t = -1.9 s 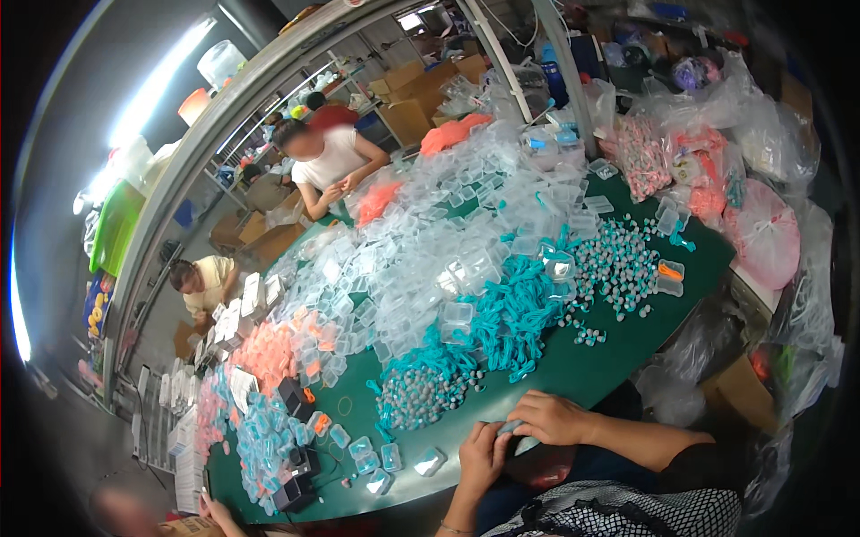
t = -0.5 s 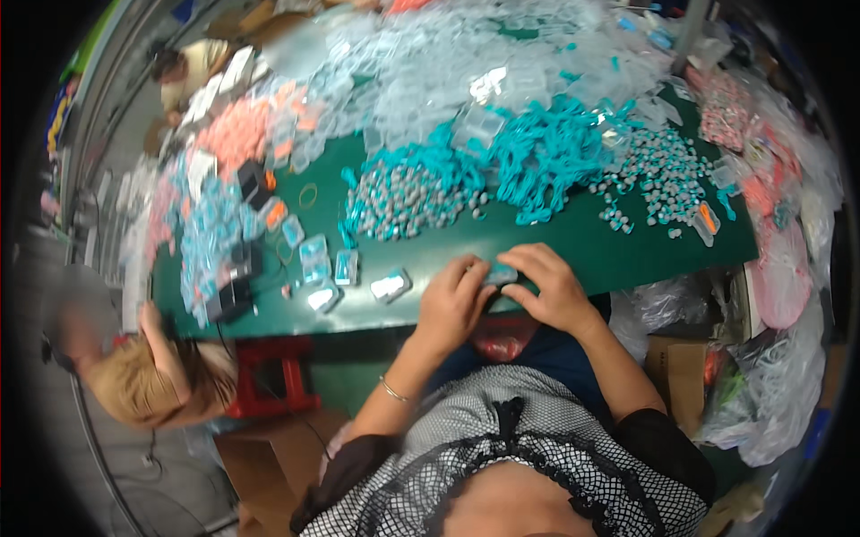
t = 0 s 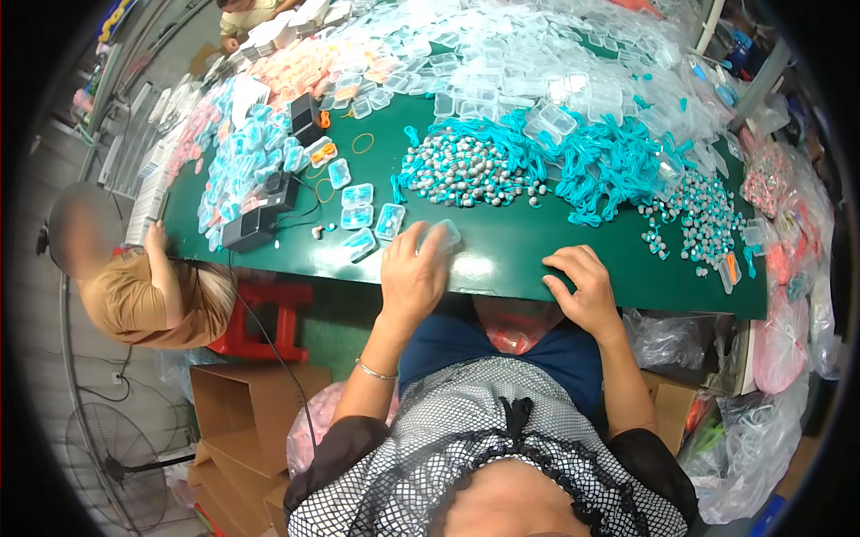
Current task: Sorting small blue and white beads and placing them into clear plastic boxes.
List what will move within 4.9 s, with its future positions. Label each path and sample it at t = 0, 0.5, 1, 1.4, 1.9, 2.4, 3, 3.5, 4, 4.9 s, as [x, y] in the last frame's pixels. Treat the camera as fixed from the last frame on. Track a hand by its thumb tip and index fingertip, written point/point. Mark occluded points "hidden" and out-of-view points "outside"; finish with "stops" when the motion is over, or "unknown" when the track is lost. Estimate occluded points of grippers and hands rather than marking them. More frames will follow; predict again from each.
clear plastic box with teal contents: [442, 239] [371, 164] [363, 154] [362, 149] [371, 144] stops
left hand: [444, 258]/[438, 229] [376, 177]/[366, 154] [372, 165]/[361, 144] [366, 161]/[353, 139] [568, 292]/[577, 272] [578, 295]/[582, 275] stops
right hand: [548, 279]/[551, 265] [553, 276]/[555, 262] [540, 278]/[542, 266] [536, 277]/[539, 264] [551, 269]/[556, 254] [550, 286]/[560, 279] stops

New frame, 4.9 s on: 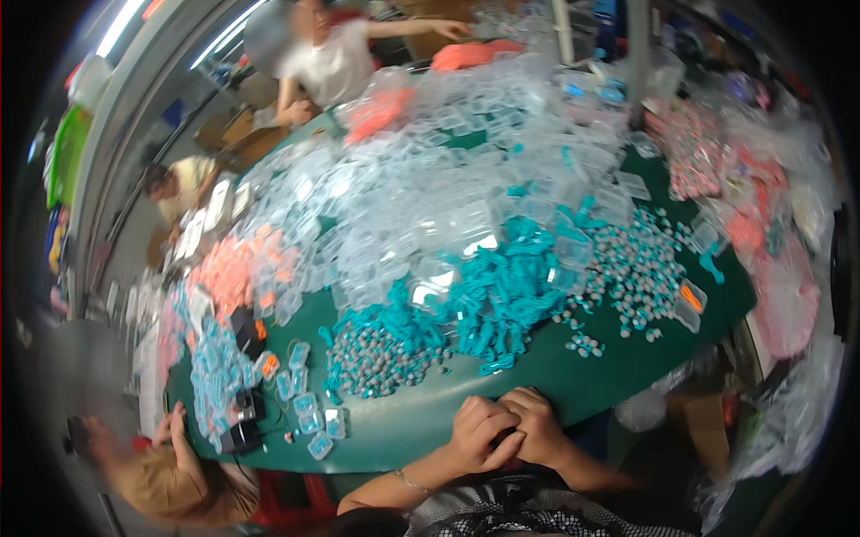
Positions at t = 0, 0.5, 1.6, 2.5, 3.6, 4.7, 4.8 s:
clear hinged plastic box: [571, 258] [571, 258] [571, 258] hidden [502, 261] hidden hidden
left hand: [522, 430]/[515, 417] [532, 431]/[526, 418] [533, 425]/[528, 413] [543, 400]/[535, 383] [532, 412]/[535, 403] stops
right hand: [492, 433]/[502, 422] [498, 428]/[506, 417] [505, 421]/[509, 408] [508, 399]/[510, 383] [465, 280]/[459, 270] [545, 400]/[540, 397] [539, 410]/[537, 405]

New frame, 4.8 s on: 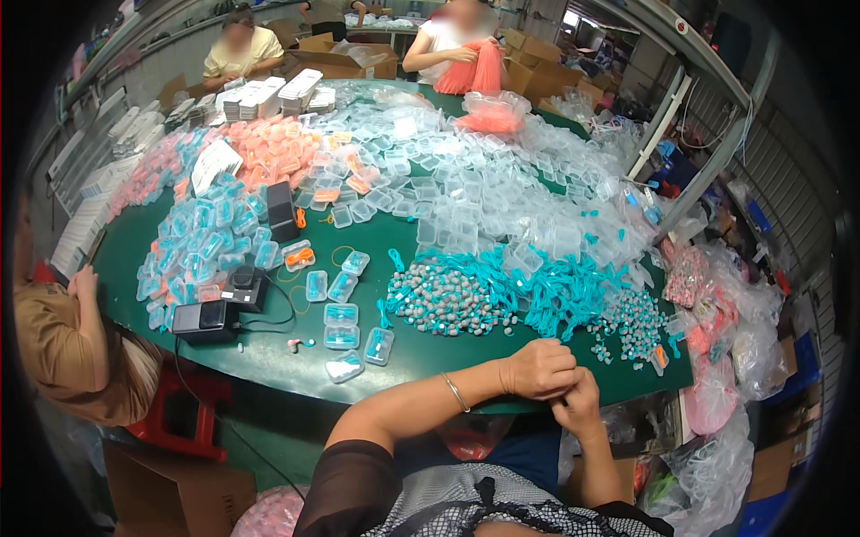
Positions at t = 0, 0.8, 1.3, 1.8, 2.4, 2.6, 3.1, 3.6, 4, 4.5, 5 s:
blue and white bead: hidden hidden hidden hidden hidden hidden [454, 354] [457, 353] [458, 360] [459, 368] [481, 374]
left hand: [568, 385]/[580, 375] [569, 378]/[565, 372] [569, 381]/[565, 374] [544, 348]/[548, 338] [439, 334]/[437, 320] [441, 335]/[438, 325] [449, 359]/[450, 349] [452, 359]/[449, 357] [461, 364]/[464, 359] [453, 367]/[454, 362] [476, 373]/[475, 368]
right hand: [552, 393]/[558, 386] [538, 389]/[552, 369] [537, 391]/[552, 371] [532, 388]/[540, 365] [528, 392]/[535, 369] [528, 391]/[536, 369] [529, 390]/[536, 367] [529, 391]/[536, 369] [519, 392]/[525, 371] [546, 375]/[552, 360] [581, 356]/[583, 353]

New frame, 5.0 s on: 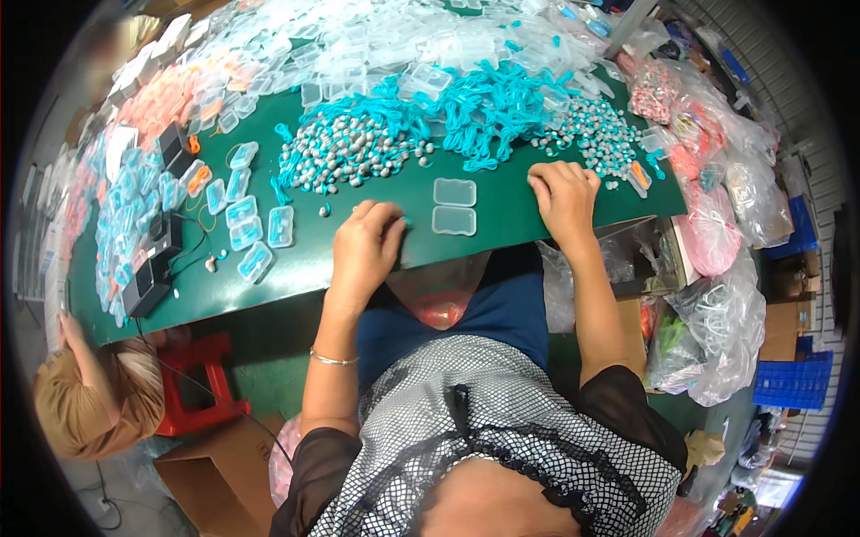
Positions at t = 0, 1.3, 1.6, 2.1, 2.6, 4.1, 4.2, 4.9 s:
blue and white bead: [406, 222] [446, 223] [448, 222] [446, 221] [446, 221] [446, 221] [446, 221] hidden
blue and white bead: hidden [488, 191] [497, 193] [472, 212] [463, 218] [463, 218] [463, 218] hidden
coiled teal cord: hidden hidden hidden hidden hidden [459, 200] [458, 203] [445, 209]
left hand: [401, 223]/[398, 217] [451, 233]/[440, 222] [452, 235]/[441, 222] [450, 235]/[441, 208] [451, 234]/[443, 206] [450, 232]/[439, 204] stops
right hand: [534, 179]/[535, 174] [491, 200]/[489, 191] [494, 202]/[490, 187] [479, 216]/[477, 204] [475, 207]/[468, 200] [482, 195]/[478, 187] [479, 202]/[474, 193] [461, 198]/[452, 187]

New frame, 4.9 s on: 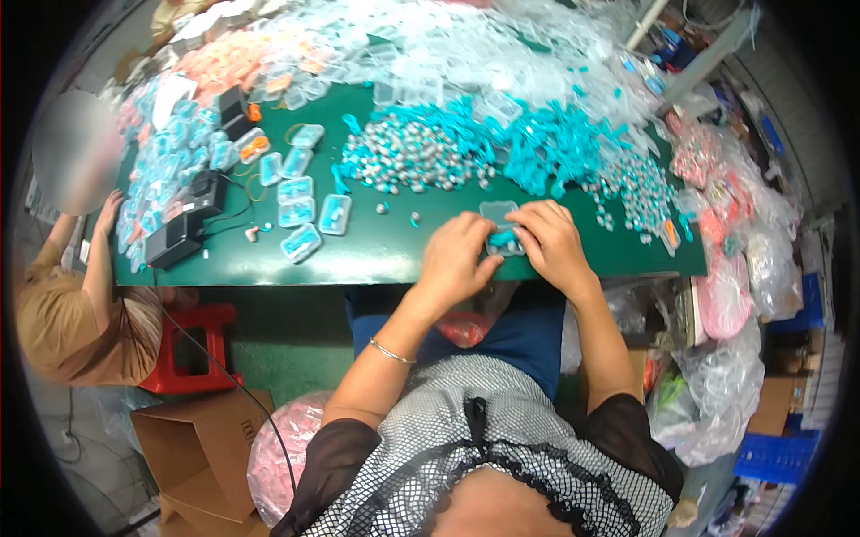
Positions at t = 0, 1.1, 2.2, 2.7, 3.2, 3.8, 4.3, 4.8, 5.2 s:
clear hinged plastic box: [501, 230] [514, 250] [298, 197] [305, 193] stops
clear hinged plastic box: hidden hidden hidden hidden [409, 68] [501, 244] [491, 249] stops
blue and white bead: [415, 216] [415, 216] [415, 216] [415, 216] [415, 216] [415, 216] [424, 225] [432, 234] [435, 238]
blue and white bead: hidden hidden hidden hidden hidden hidden hidden [589, 194] [578, 215]
left hand: [497, 258]/[492, 231] [509, 255]/[503, 236] [324, 193]/[311, 176] [413, 111]/[406, 102] [411, 74]/[408, 59] [488, 246]/[483, 223] [424, 223]/[420, 219] [424, 234]/[427, 228] [428, 238]/[427, 231]
right hand: [518, 232]/[513, 220] [516, 260]/[516, 237] [549, 235]/[547, 220] [551, 227]/[556, 207] [548, 229]/[551, 209] [518, 255]/[517, 241] [546, 248]/[544, 238] [589, 199]/[594, 196] [578, 219]/[582, 219]

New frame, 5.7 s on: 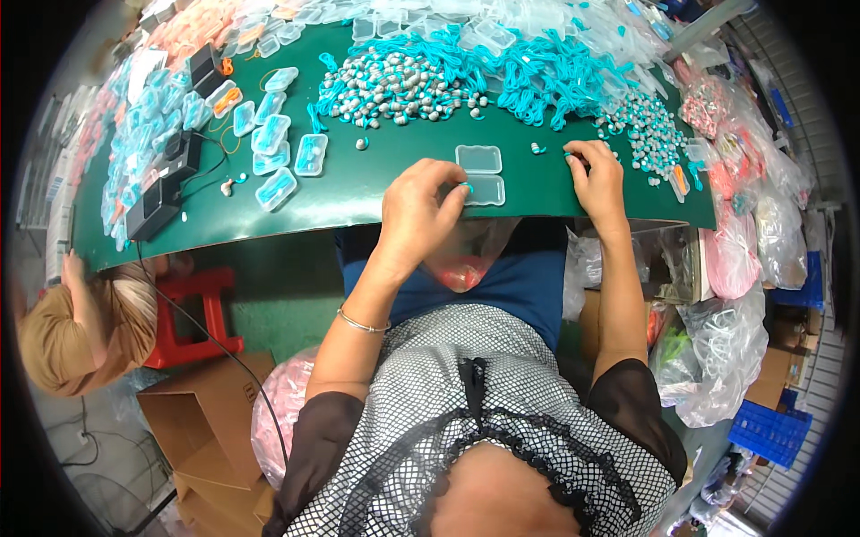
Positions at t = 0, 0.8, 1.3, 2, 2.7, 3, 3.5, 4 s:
clear hinged plastic box: [480, 176] [477, 176] [474, 176] [473, 175] [474, 175] [481, 185] [441, 196] [434, 215]
blue and white bead: [567, 154] [486, 192] [483, 193] [483, 193] hidden hidden hidden hidden
coiled teal cord: hidden hidden [532, 116] [490, 165] [478, 184] [482, 185] [445, 194] [439, 214]
left hand: [463, 191]/[458, 180] [474, 205]/[466, 177] [467, 208]/[463, 169] [469, 213]/[461, 174] [468, 210]/[461, 171] [473, 205]/[468, 166] [439, 206]/[426, 188] [444, 231]/[426, 201]
right hand: [571, 157]/[570, 147] [500, 181]/[498, 174] [532, 128]/[528, 116] [503, 174]/[500, 160] [491, 155]/[484, 136] [495, 195]/[489, 171] [450, 202]/[444, 183] [446, 223]/[441, 195]

